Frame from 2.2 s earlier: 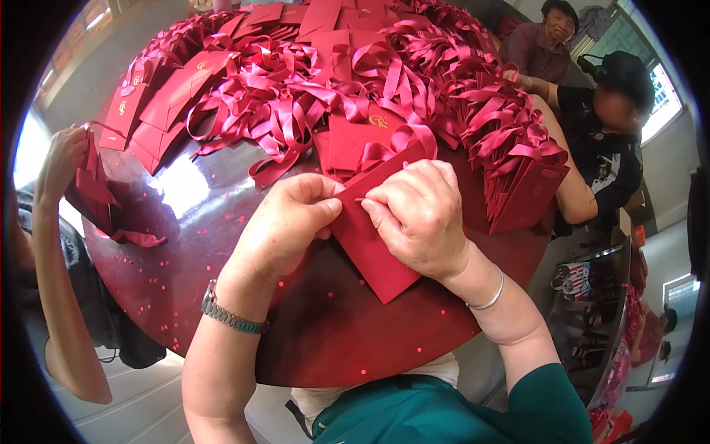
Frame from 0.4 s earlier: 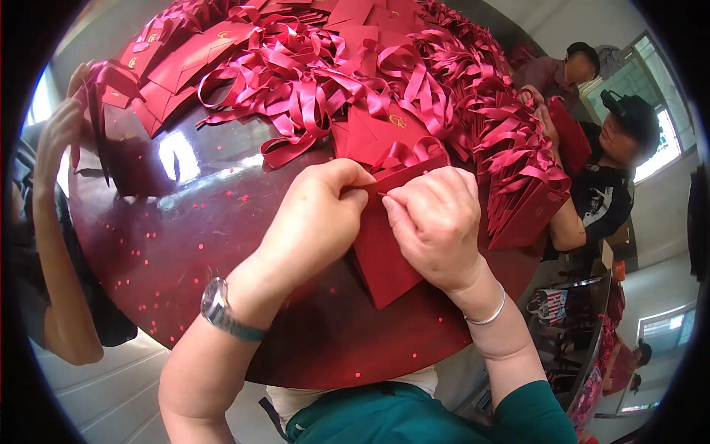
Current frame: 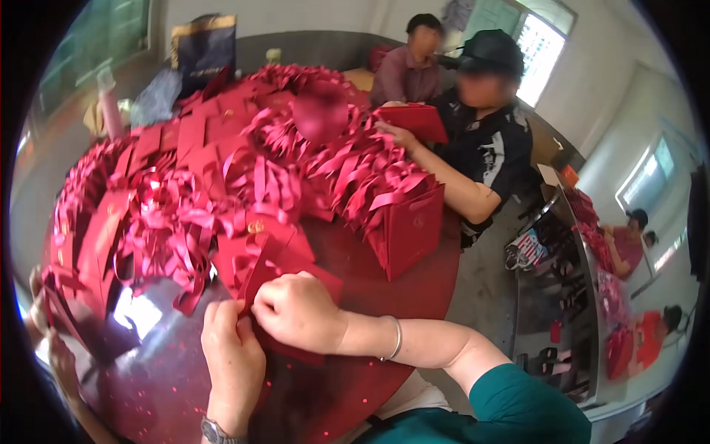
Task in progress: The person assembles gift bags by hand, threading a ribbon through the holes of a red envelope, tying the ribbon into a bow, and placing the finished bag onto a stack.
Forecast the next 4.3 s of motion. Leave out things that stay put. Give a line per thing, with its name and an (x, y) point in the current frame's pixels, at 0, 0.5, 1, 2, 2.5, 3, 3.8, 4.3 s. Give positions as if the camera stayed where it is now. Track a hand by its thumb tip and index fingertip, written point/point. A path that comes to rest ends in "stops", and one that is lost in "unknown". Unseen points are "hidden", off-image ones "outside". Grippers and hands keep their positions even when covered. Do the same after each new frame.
red gift bag with gold logo: (283, 294) (298, 278) (289, 309) (296, 316) (310, 334) (301, 343) (316, 346) (334, 348)
pink satin ribbon: (258, 263) (255, 262) (252, 261) (253, 265) (287, 267) (269, 273) (285, 322) (284, 308)
left hand: (239, 322)/(241, 307) (237, 309)/(243, 305) (235, 337)/(241, 327) (246, 329)/(246, 321) (258, 340)/(261, 333) (261, 349)/(259, 342) (173, 306)/(168, 277) (298, 325)/(288, 324)
right hand: (261, 307)/(270, 309) (253, 310)/(263, 306) (258, 336)/(270, 331) (258, 338)/(244, 319) (271, 350)/(282, 338) (270, 349)/(277, 339) (297, 279)/(289, 269) (301, 277)/(299, 269)

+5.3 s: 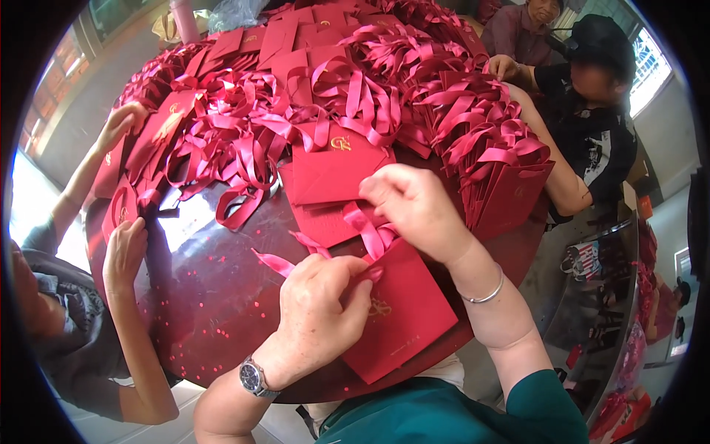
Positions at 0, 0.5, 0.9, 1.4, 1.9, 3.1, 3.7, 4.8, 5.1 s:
red gift bag with gold logo: (390, 309) (342, 282) (335, 331) (467, 287) (506, 201) (498, 177) (505, 179) stops
red gift bag with gold logo: (337, 166) (337, 166) (337, 166) (337, 166) (337, 166) (337, 166) (338, 188) (332, 278) (328, 281)
pink satin ribbon: (366, 261) (292, 232) (283, 304) (452, 257) (506, 180) (525, 160) (543, 159) stops
left hand: (358, 282)/(357, 269) (300, 233)/(288, 212) (262, 227)/(250, 186) (307, 262)/(310, 240) (469, 233)/(450, 181) (467, 210)/(444, 171) (322, 224)/(299, 202) (326, 257)/(320, 219) (321, 259)/(307, 227)
right hand: (368, 183)/(370, 194) (373, 249)/(353, 226) (377, 299)/(349, 266) (501, 274)/(494, 248) (521, 198)/(532, 183) (511, 183)/(522, 150) (528, 243)/(544, 211) (367, 232)/(355, 213) (370, 144)/(374, 134)

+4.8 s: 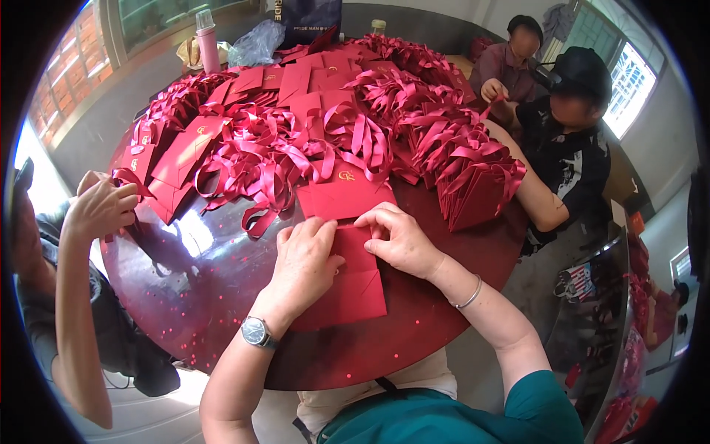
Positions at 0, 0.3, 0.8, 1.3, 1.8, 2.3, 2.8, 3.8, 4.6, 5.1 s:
red gift bag with gold logo: (338, 277) (336, 280) (324, 285) (330, 292) (331, 292) (332, 292) (337, 303) (326, 319) (334, 321) (332, 325)
pink satin ribbon: hidden (366, 149) (343, 223) (366, 249) (352, 277) (353, 286) (400, 236) (370, 323) (373, 303) (373, 306)
left hand: (335, 259)/(331, 227) (330, 261)/(320, 234) (311, 256)/(302, 236) (312, 260)/(303, 241) (315, 258)/(317, 249) (317, 256)/(318, 249) (313, 259)/(317, 247) (310, 272)/(312, 268) (292, 242)/(293, 240) (290, 235)/(290, 232)
right hand: (369, 240)/(360, 224) (372, 171)/(375, 162) (362, 246)/(360, 236) (349, 179)/(355, 176) (335, 240)/(337, 236) (338, 246)/(343, 246) (328, 257)/(336, 254) (324, 270)/(327, 261) (353, 271)/(355, 262) (351, 276)/(352, 267)

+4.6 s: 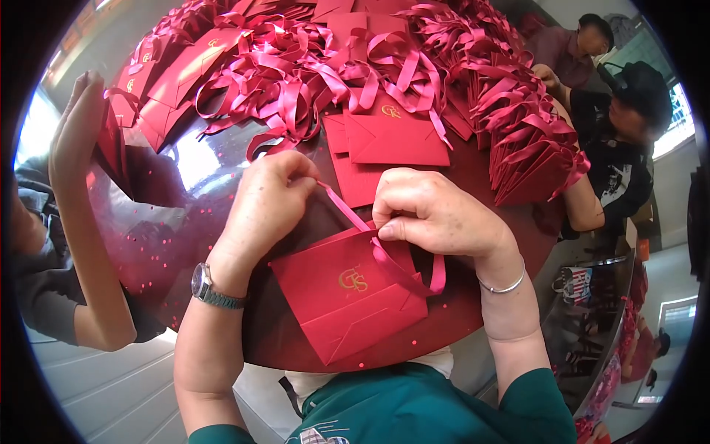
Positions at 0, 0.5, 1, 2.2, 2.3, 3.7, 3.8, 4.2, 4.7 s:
red gift bag with gold logo: (349, 293) (346, 297) (318, 286) (358, 253) (360, 250) (336, 215) (338, 215) (360, 222) (379, 253)
pink satin ribbon: (402, 277) (400, 281) (375, 284) (402, 230) (404, 228) (430, 212) (442, 200) (434, 220) (376, 156)
left hand: (309, 184)/(311, 181) (308, 175)/(309, 171) (303, 166)/(303, 160) (320, 195)/(312, 192) (327, 195)/(316, 196) (290, 171)/(287, 168) (292, 170)/(289, 167) (319, 182)/(315, 175) (336, 199)/(330, 190)
right hand: (386, 235)/(390, 224) (382, 240)/(385, 229) (353, 239)/(356, 225) (387, 193)/(391, 188) (390, 188)/(395, 183) (510, 230)/(484, 222) (535, 233)/(502, 225) (470, 200)/(475, 186) (360, 192)/(364, 186)

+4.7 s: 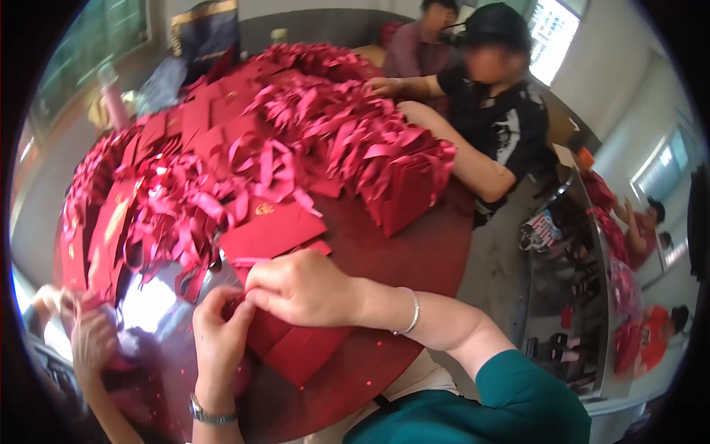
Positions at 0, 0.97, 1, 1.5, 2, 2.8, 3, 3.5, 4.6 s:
red gift bag with gold logo: (297, 331) (306, 313) (305, 314) (297, 324) (300, 300) (288, 301) (302, 294) (287, 301) (304, 303)
pink satin ribbon: (253, 263) (264, 260) (263, 262) (287, 279) (257, 244) (279, 252) (271, 250) (255, 246) (281, 259)
left hand: (249, 303)/(243, 297) (260, 307)/(254, 287) (262, 308)/(257, 291) (253, 313)/(252, 303) (250, 301)/(249, 288) (247, 295)/(246, 281) (254, 293)/(247, 275) (244, 299)/(239, 280) (256, 304)/(249, 284)
right hand: (253, 295)/(256, 289) (264, 283)/(263, 276) (263, 284)/(261, 277) (268, 216)/(261, 207) (198, 171)/(196, 170) (266, 283)/(267, 282) (270, 289)/(276, 288) (254, 290)/(262, 286) (267, 295)/(275, 295)

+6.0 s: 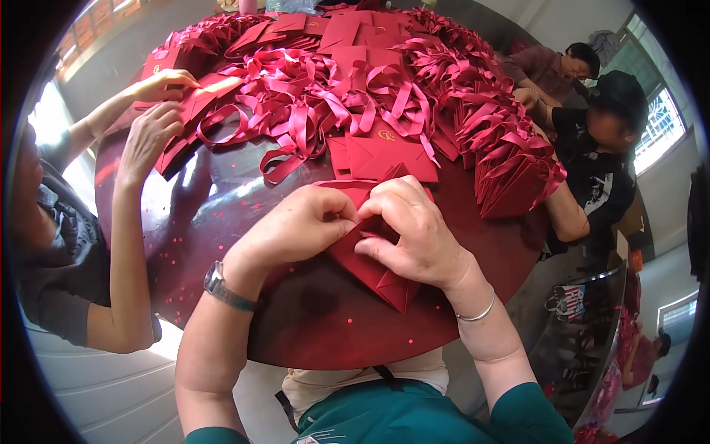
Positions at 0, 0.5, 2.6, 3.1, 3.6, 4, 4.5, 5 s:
red gift bag with gold logo: (383, 246) (393, 269) (407, 272) (407, 272) (407, 272) (407, 272) (400, 266) (404, 213)
pink satin ribbon: (353, 186) (343, 214) (376, 241) (376, 241) (376, 241) (376, 241) (379, 220) (332, 130)
pink satin ribbon: hidden (296, 155) (288, 153) (286, 160) (292, 134) (368, 149) (589, 198) (483, 194)
left hand: (348, 229)/(352, 225) (282, 166)/(277, 159) (280, 171)/(279, 166) (281, 176)/(277, 166) (279, 145)/(277, 138) (374, 232)/(386, 224) (382, 229)/(371, 218) (352, 189)/(363, 155)
right hand: (366, 241)/(372, 216) (380, 234)/(389, 233) unknown

